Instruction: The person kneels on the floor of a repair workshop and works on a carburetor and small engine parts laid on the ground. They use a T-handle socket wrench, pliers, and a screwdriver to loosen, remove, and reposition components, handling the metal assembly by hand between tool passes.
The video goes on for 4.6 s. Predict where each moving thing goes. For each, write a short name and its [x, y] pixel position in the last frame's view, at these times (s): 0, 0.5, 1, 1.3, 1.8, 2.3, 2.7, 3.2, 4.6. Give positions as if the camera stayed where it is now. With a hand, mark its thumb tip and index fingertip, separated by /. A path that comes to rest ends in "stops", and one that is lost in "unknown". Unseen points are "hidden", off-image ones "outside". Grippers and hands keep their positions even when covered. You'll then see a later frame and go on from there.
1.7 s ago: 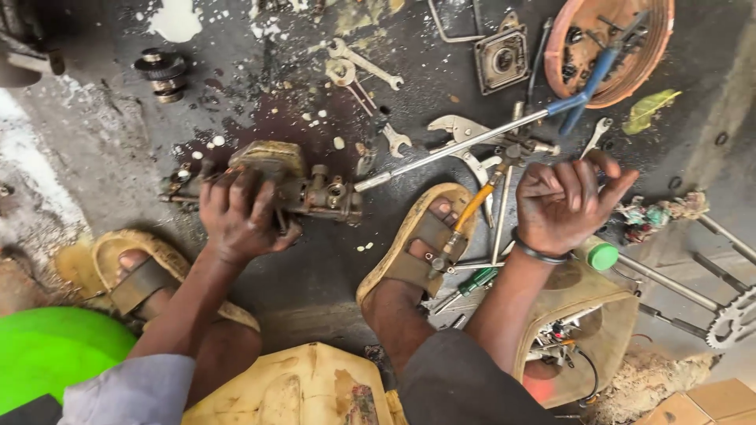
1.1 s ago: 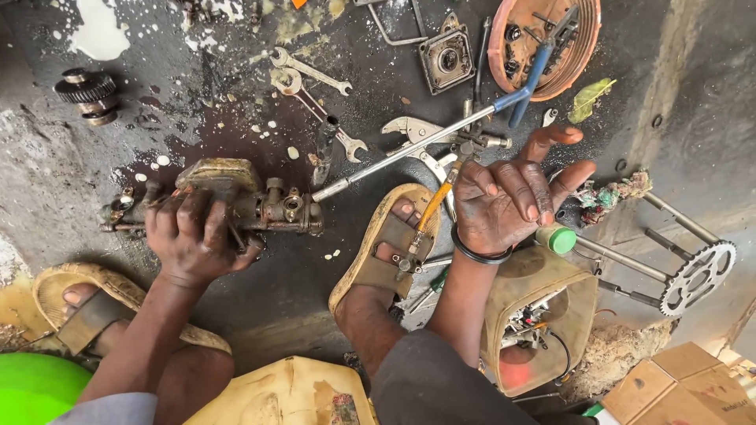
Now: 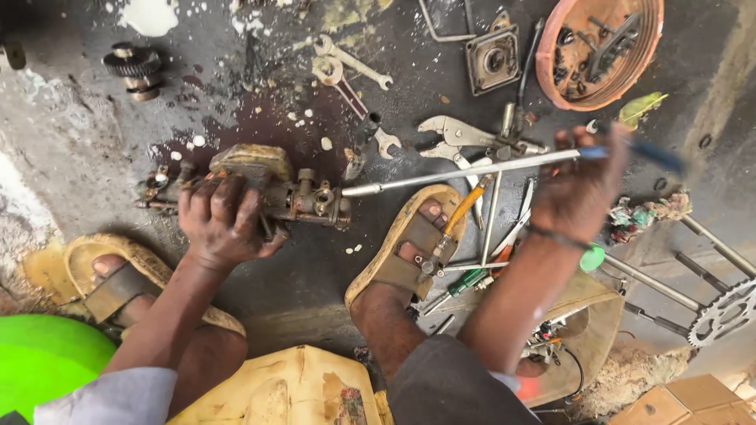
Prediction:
blue T-handle socket wrench: [508, 165] [500, 218] [489, 216] [492, 189] [499, 189] [495, 207] [496, 206] [512, 166] [490, 145]
right hand: [631, 135]/[599, 130] [610, 196]/[603, 188] [604, 210]/[583, 232] [608, 188]/[585, 168] [598, 173]/[588, 171] [594, 175]/[581, 194] [617, 180]/[615, 189] [601, 205]/[587, 192] [348, 210]/[351, 201]

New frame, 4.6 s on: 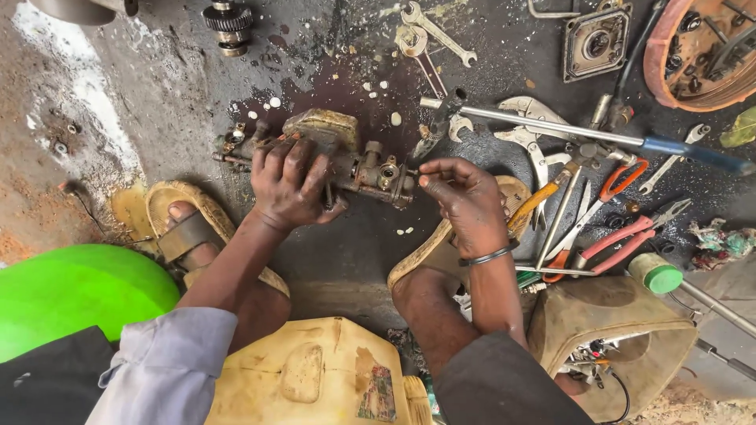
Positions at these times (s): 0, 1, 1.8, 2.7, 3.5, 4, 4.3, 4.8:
greasy metal pump assembly: [319, 157] [319, 156] [321, 156] [314, 152] [305, 150] [318, 154] stops
orange tube with metal fittings: [535, 201] [535, 201] [535, 201] [535, 201] [535, 201] [535, 201] [535, 201] [634, 214]
left hand: [348, 195]/[327, 155] [347, 192]/[329, 155] [349, 194]/[331, 155] [345, 187]/[322, 147] [339, 191]/[313, 144] [340, 199]/[324, 153] stops
right hand: [421, 180]/[423, 171] [430, 185]/[437, 179] [433, 210]/[434, 195] [748, 66]/outside [573, 152]/[587, 143] [584, 141]/[639, 110] [574, 162]/[631, 115] [599, 262]/[618, 253]

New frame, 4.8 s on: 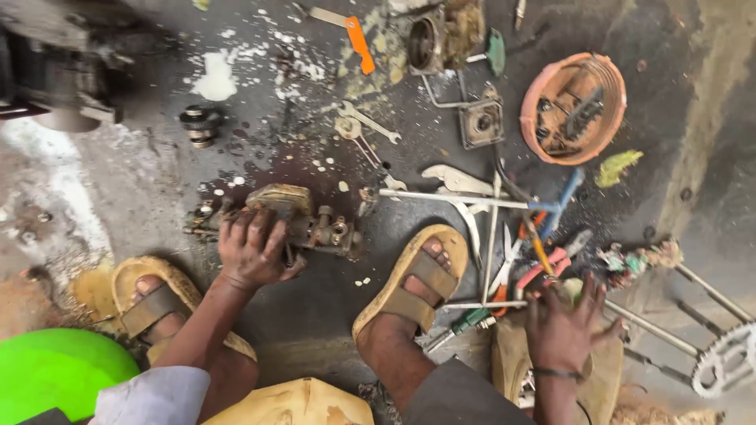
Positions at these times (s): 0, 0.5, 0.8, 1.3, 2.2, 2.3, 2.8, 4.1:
greasy metal pump assembly: [278, 222] [272, 218] [274, 220] [269, 221] [263, 225] stops
metal pump head with ports: [334, 231] [331, 233] [332, 232] [326, 231] [322, 231] [324, 228] [357, 227] hidden
short black elbow hose: [374, 183] [374, 183] [385, 193] [375, 206] stops
right hand: [518, 292]/[530, 283] [360, 229]/[404, 177] [374, 197]/[371, 187] [389, 238]/[419, 206] [308, 260]/[319, 213] [306, 257]/[314, 209] [335, 255]/[339, 222] [317, 254]/[320, 234]

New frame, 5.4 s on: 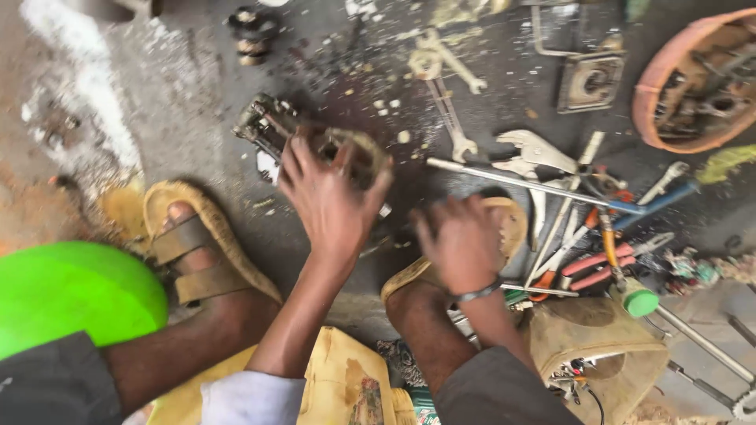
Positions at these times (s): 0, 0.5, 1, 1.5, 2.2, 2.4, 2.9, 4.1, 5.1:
greasy metal pump assembly: [319, 151] [340, 169] [337, 171] [342, 173] [337, 177] [336, 176] [336, 175] [338, 172] [340, 164]
blue T-handle socket wrench: [549, 189] [549, 189] [602, 212] [580, 306] [563, 285] [566, 286] [570, 289] [572, 248] hidden
left hand: [390, 171]/[356, 144] [371, 201]/[314, 141] [321, 217]/[394, 188] [363, 209]/[381, 164] [359, 215]/[373, 165] [361, 213]/[371, 165] [368, 213]/[369, 173] [374, 205]/[369, 156] [368, 198]/[356, 139]
right hand: [421, 214]/[441, 214] [673, 225]/[716, 215] [733, 233]/[735, 232] [717, 333]/[678, 342] [697, 290]/[683, 298] [706, 299]/[678, 308] [709, 302]/[685, 310] [701, 290]/[665, 283] unknown

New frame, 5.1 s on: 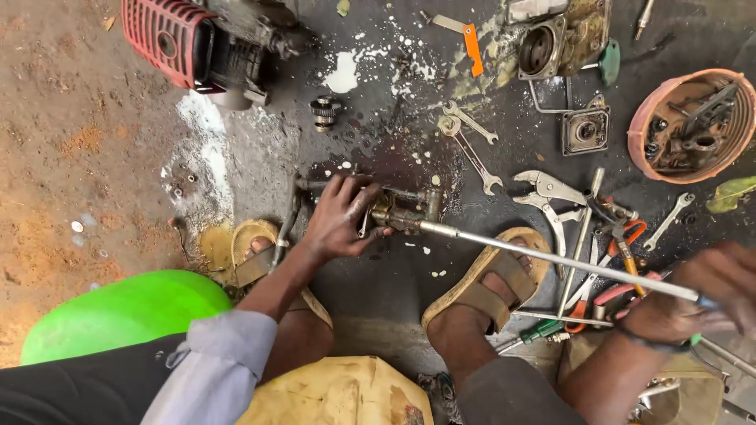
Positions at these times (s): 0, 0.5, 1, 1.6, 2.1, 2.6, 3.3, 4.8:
blue T-handle socket wrench: hidden hidden hidden [607, 257] [594, 248] [592, 267] [589, 288] [589, 258]

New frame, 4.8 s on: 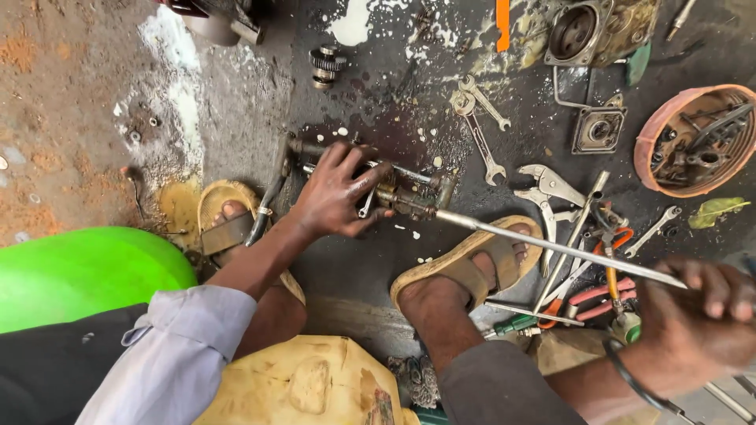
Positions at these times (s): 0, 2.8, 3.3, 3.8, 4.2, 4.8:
blue T-handle socket wrench: [597, 259] [609, 255] [623, 264] [656, 244] [661, 253] [657, 252]
right hand: outside/[749, 311] outside/[750, 262] [749, 281]/outside outside outside outside

